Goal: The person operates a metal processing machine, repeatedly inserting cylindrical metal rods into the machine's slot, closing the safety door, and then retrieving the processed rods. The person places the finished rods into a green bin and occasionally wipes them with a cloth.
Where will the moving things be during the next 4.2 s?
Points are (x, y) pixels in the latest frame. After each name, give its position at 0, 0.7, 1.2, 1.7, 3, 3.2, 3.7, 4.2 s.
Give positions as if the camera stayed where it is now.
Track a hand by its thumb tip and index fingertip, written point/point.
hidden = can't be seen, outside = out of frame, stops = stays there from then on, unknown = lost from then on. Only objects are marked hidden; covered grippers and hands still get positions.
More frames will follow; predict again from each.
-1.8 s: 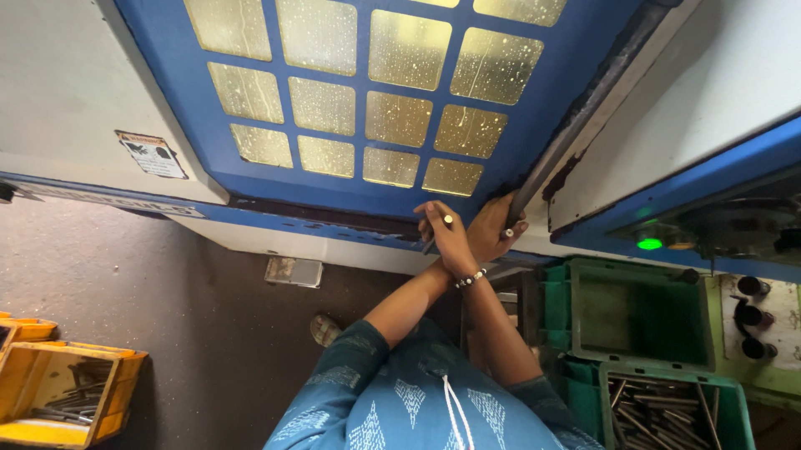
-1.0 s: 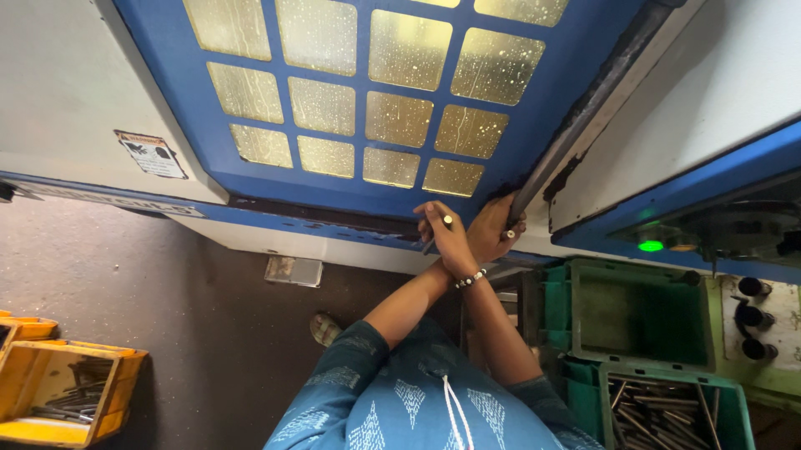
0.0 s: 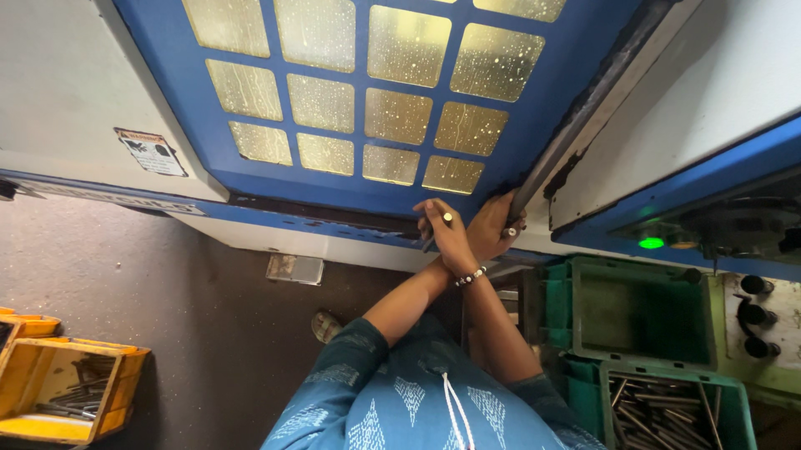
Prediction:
dark metal rod: (437, 231) (437, 232) (437, 232) (438, 232) (437, 232) (438, 232) (450, 238) (448, 247)
right hand: (429, 202)/(415, 211) (429, 203)/(415, 212) (427, 202)/(415, 211) (429, 202)/(416, 212) (429, 203)/(416, 211) (430, 202)/(415, 211) (436, 215)/(425, 223) (431, 230)/(424, 238)

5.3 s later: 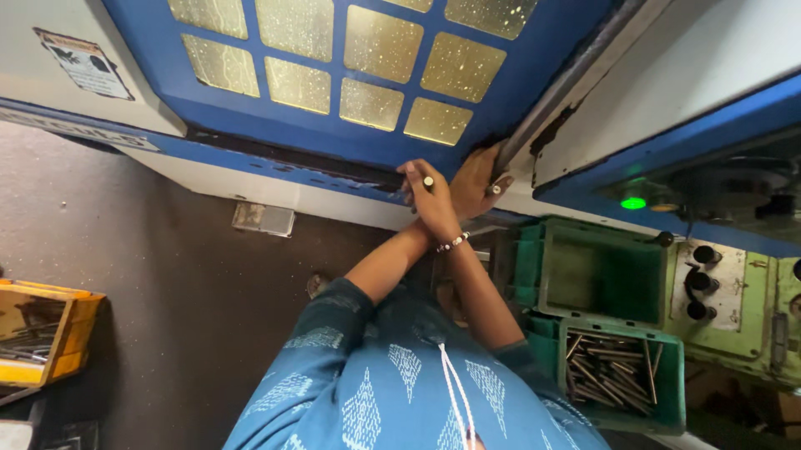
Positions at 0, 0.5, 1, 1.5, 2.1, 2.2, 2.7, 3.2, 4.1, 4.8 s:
dark metal rod: (424, 190) (422, 191) (396, 192) (402, 195) (398, 199) (400, 199) (401, 191) (389, 199) stops
right hand: (410, 166)/(399, 174) (408, 167)/(397, 177) (378, 206)/(380, 189) (392, 186)/(390, 182) (384, 169)/(392, 197) (387, 167)/(397, 194) (396, 168)/(403, 191) (372, 201)/(380, 200) (374, 202)/(381, 203) (373, 200)/(382, 206)

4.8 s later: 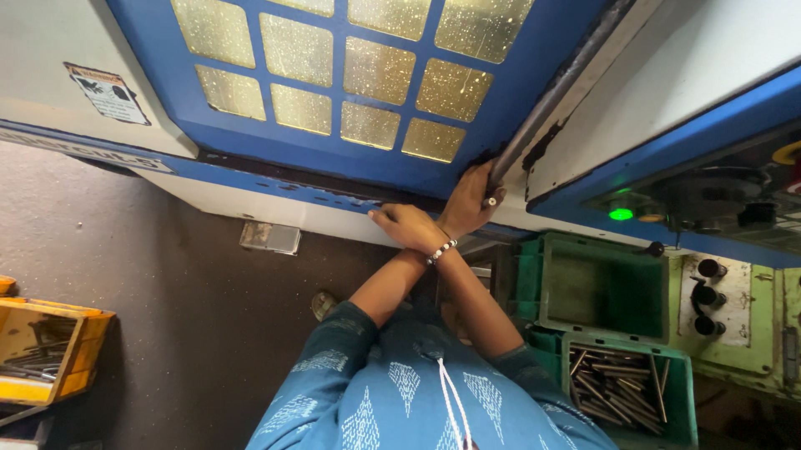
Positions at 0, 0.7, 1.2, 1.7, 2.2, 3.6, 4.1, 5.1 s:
blue sliding machine door with windows: (339, 69) (339, 69) (339, 69) (339, 69) (339, 69) (339, 69) (339, 69) (251, 12)
dark metal rod: (387, 214) (387, 214) (387, 215) (386, 215) (388, 216) (395, 208) (373, 178) (316, 172)
machined metal rod: (491, 201) (491, 202) (491, 201) (491, 202) (491, 201) (496, 195) (483, 196) (332, 159)
left hand: (503, 191)/(495, 159) (504, 190)/(498, 158) (503, 190)/(497, 159) (504, 190)/(496, 158) (503, 190)/(496, 159) (497, 192)/(496, 164) (485, 193)/(489, 168) (358, 153)/(356, 121)
right hand: (372, 215)/(381, 221) (372, 214)/(380, 219) (371, 215)/(384, 224) (371, 216)/(380, 222) (370, 220)/(381, 219) (380, 207)/(386, 210) (349, 176)/(364, 178) (287, 180)/(289, 181)

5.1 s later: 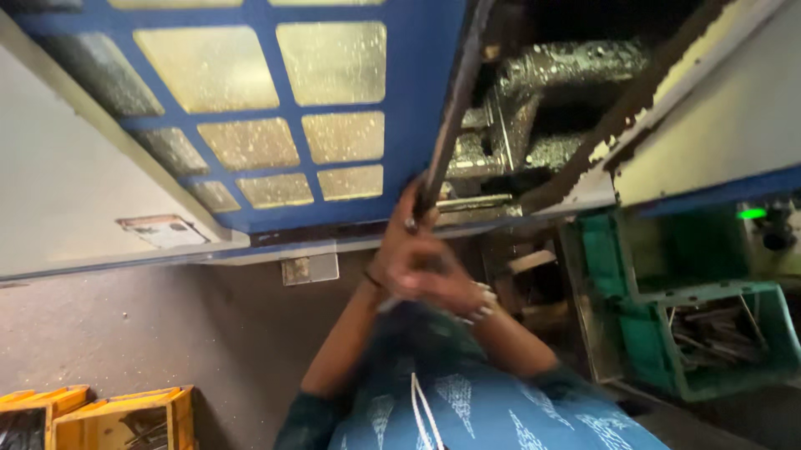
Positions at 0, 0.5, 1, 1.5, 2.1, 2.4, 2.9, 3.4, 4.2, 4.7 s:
blue sliding machine door with windows: (288, 106) (205, 84) (184, 102) (181, 106) (180, 117) (191, 118) (199, 112) (208, 113) (231, 163) (352, 198)
dark metal rod: (428, 264) (432, 194) (334, 136) (342, 100) (343, 101) (335, 102) (315, 102) (314, 100) hidden hidden
machined metal rod: (411, 225) (374, 226) (285, 242) (280, 240) (284, 240) (283, 242) (286, 238) (288, 243) (255, 237) (349, 215)
metal rod with shiny tip: hidden hidden (305, 99) (349, 125) (360, 119) (359, 114) (341, 132) (413, 155) (577, 208) (722, 241)
left hand: (436, 211)/(422, 177) (395, 219)/(390, 198) (288, 222)/(285, 206) (276, 221)/(275, 205) (278, 224)/(273, 208) (278, 225)/(274, 210) (281, 222)/(276, 208) (285, 225)/(283, 214) (227, 219)/(231, 202) (337, 202)/(333, 182)
right hand: (405, 284)/(402, 281) (440, 147)/(424, 156) (331, 93)/(317, 92) (379, 85)/(357, 98) (374, 90)/(363, 102) (363, 84)/(357, 97) (317, 114)/(342, 100) (305, 140)/(341, 94) (576, 213)/(569, 195) (720, 245)/(751, 219)

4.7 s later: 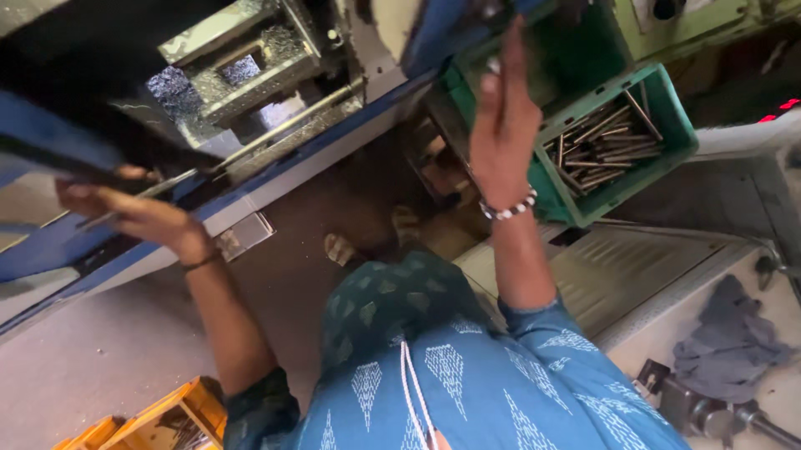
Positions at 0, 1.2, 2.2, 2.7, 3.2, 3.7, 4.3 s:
blue sliding machine door with windows: (63, 200) (321, 140) (321, 140) (321, 140) (321, 140) (321, 140) hidden
machined metal rod: (131, 202) (457, 206) (482, 210) (486, 208) (496, 267) (456, 399) outside
metal rod with shiny tip: (493, 67) (489, 213) (517, 218) (501, 232) (487, 344) outside outside
small metal gauge block: hidden (472, 219) (501, 218) (505, 226) (503, 291) (604, 322) hidden
left hand: (91, 200)/(86, 174) (472, 210)/(445, 184) (510, 201)/(485, 171) (512, 213)/(507, 172) (518, 282)/(537, 252) (607, 334)/(610, 325) outside
right hand: (488, 75)/(518, 21) (480, 213)/(489, 206) (523, 221)/(513, 221) (505, 236)/(497, 235) (481, 332)/(472, 337) outside outside

